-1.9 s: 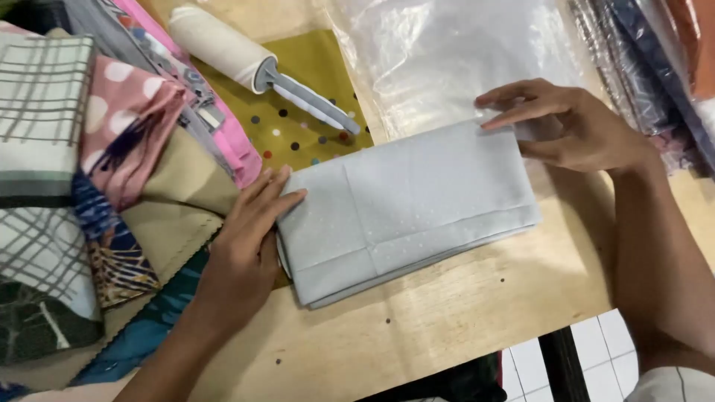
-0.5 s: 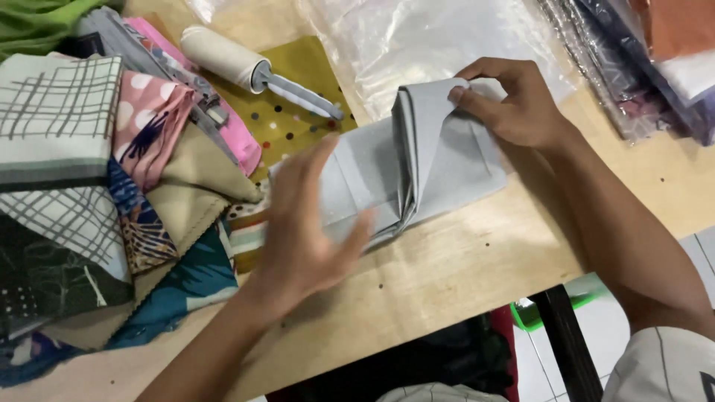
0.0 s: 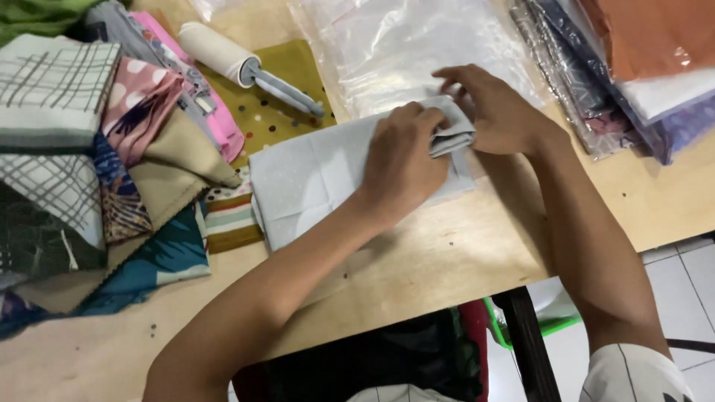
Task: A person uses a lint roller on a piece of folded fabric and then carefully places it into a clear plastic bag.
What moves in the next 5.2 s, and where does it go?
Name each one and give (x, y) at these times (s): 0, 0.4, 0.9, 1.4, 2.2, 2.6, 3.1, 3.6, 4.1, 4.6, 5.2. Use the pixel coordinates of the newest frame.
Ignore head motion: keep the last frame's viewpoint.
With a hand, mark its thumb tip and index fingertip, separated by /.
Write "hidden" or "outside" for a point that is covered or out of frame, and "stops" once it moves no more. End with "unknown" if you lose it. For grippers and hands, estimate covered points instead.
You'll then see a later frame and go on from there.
light gray folded fabric: (352, 179) (358, 177) (354, 170) (302, 192) (338, 189) (350, 185) (364, 179) (370, 172) (358, 157) (368, 173) (571, 169)
left hand: (435, 149)/(450, 125) (448, 145)/(449, 144) (442, 135)/(440, 113) (401, 127)/(386, 87) (442, 155)/(459, 123) (443, 175)/(474, 136) (455, 180)/(482, 155) (463, 196)/(484, 161) (444, 150)/(454, 104) (425, 82)/(423, 84) (528, 131)/(547, 87)
right hand: (440, 141)/(431, 77) (471, 141)/(461, 116) (439, 129)/(447, 119) (413, 112)/(415, 107) (450, 156)/(432, 153) (454, 174)/(449, 150) (475, 179)/(454, 172) (472, 163)/(459, 171) (453, 160)/(459, 163) (423, 153)/(444, 157) (629, 181)/(667, 150)

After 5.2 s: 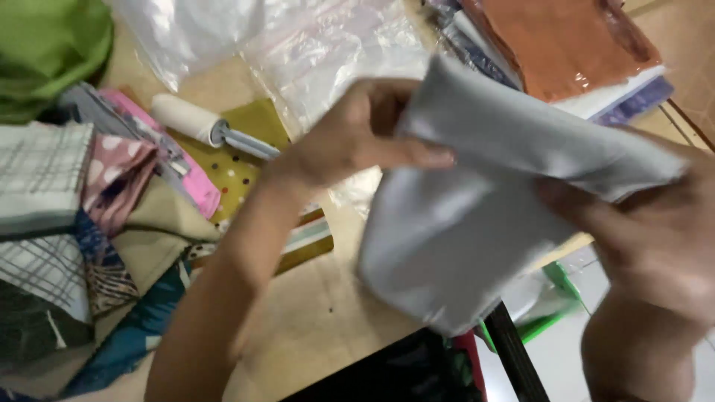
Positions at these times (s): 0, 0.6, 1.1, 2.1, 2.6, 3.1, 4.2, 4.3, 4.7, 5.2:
light gray folded fabric: (492, 184) (621, 240) (593, 217) (446, 160) (477, 134) (470, 149) (467, 155) stops
clear plastic zip bag: (335, 73) (335, 73) (335, 73) (335, 73) (352, 92) (357, 91) (187, 35) (222, 85) (269, 108) (265, 112)
left hand: (445, 164)/(454, 128) (539, 286)/(550, 243) (536, 221)/(541, 197) (389, 212)/(377, 164) (378, 197)/(387, 178) (303, 72)/(264, 37) (177, 64)/(131, 82) (263, 128)/(248, 126) (332, 192)/(351, 170) (243, 185)/(262, 186)
right hand: (541, 187)/(565, 159) (603, 222)/(615, 176) (612, 225)/(565, 199) (469, 86)/(469, 104) (514, 68)/(514, 73) (497, 81)/(488, 71) (492, 82)/(514, 114) (488, 81)/(508, 110) stops

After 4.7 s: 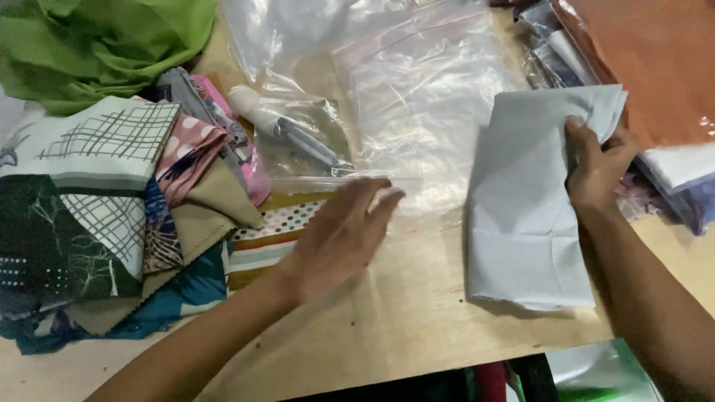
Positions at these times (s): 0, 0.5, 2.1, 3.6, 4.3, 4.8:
light gray folded fabric: (533, 198) (530, 197) (547, 233) (458, 286) (455, 280) (466, 278)
clear plastic zip bag: (330, 117) (330, 119) (368, 138) (358, 121) (365, 117) (370, 113)
left hand: (374, 211)/(397, 193) (291, 187)/(309, 191) (400, 235)/(413, 201) (394, 215)/(403, 180) (400, 220)/(420, 201) (384, 239)/(417, 209)
right hand: (576, 123)/(594, 153) (574, 124)/(594, 155) (612, 187)/(622, 174) (454, 209)/(464, 225) (427, 196)/(439, 207) (446, 194)/(455, 209)

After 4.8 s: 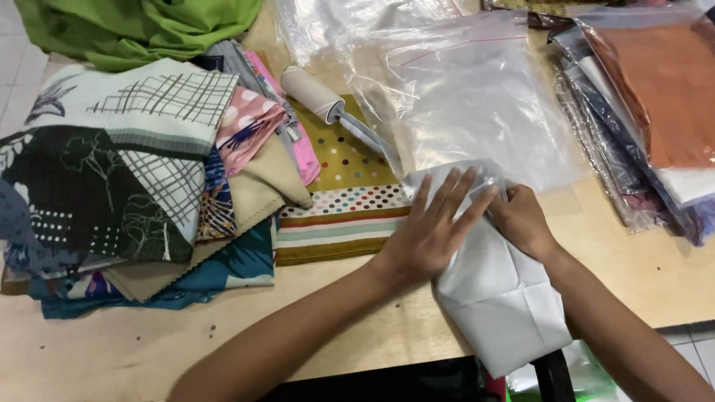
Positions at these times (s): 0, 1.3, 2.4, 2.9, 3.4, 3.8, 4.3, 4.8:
light gray folded fabric: (497, 274) (479, 260) (489, 281) (492, 284) (483, 260) (483, 237) (463, 206) (505, 190)
clear plastic zip bag: (441, 109) (428, 146) (442, 127) (457, 156) (485, 180) (468, 178) (461, 177) (521, 175)
left hand: (454, 226)/(497, 200) (361, 353)/(350, 298) (503, 203)/(526, 183) (475, 223)/(534, 211) (471, 234)/(529, 216) (423, 235)/(491, 192) (491, 241)/(535, 176) (565, 266)/(628, 247)
right hand: (484, 194)/(488, 210) (475, 187)/(489, 206) (494, 189)/(489, 210) (492, 188)/(484, 198) (500, 185)/(492, 186) (500, 168)/(500, 172) (475, 141)/(473, 121) (505, 133)/(504, 116)

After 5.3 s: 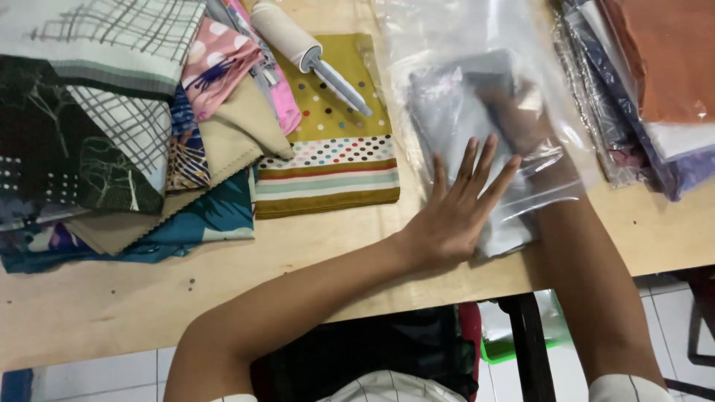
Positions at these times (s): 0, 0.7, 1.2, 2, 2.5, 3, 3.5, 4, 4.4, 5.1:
light gray folded fabric: (469, 145) (454, 144) (448, 130) (461, 153) (469, 130) (467, 132) (469, 135) (470, 136) (467, 133) (464, 136)
clear plastic zip bag: (486, 134) (469, 133) (481, 133) (492, 151) (500, 143) (502, 149) (503, 151) (505, 149) stops
left hand: (473, 222)/(512, 159) (542, 203)/(584, 160) (556, 227)/(597, 182) (446, 129)/(422, 83) (446, 130)/(420, 88) (446, 129)/(421, 86) (449, 129)/(424, 86) (448, 131)/(423, 88) (450, 130)/(423, 87) (448, 124)/(422, 79)
right hand: (479, 78)/(479, 76) (551, 135)/(516, 104) (450, 69)/(427, 67) (475, 76)/(472, 69) (516, 48)/(493, 33) (468, 72)/(475, 51) (479, 68)/(465, 56) (507, 36)/(479, 36) (471, 50)/(494, 20) (481, 56)/(493, 32)

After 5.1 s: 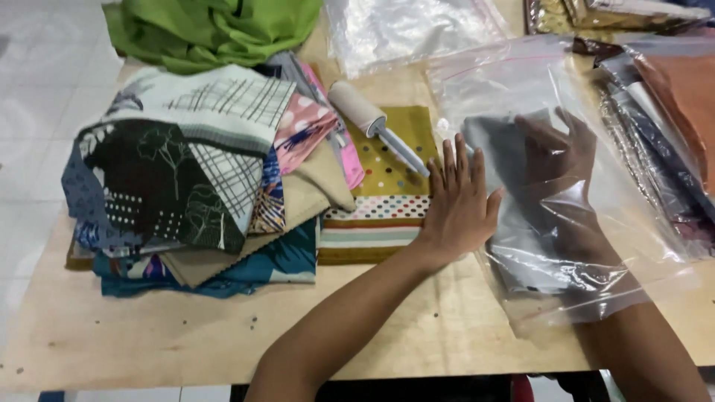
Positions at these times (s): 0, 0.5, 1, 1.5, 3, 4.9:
light gray folded fabric: (520, 201) (518, 200) (515, 203) (510, 206) (497, 201) (591, 166)
clear plastic zip bag: (564, 212) (550, 209) (552, 210) (552, 215) (539, 218) (612, 187)
left hand: (503, 190)/(478, 148) (503, 188)/(478, 145) (504, 182)/(480, 136) (503, 179)/(476, 133) (494, 181)/(471, 137) (450, 152)/(437, 133)
right hand: (539, 132)/(549, 111) (525, 159)/(532, 152) (498, 166)/(491, 171) (498, 155)/(492, 154) (516, 164)/(542, 157) (632, 95)/(601, 93)

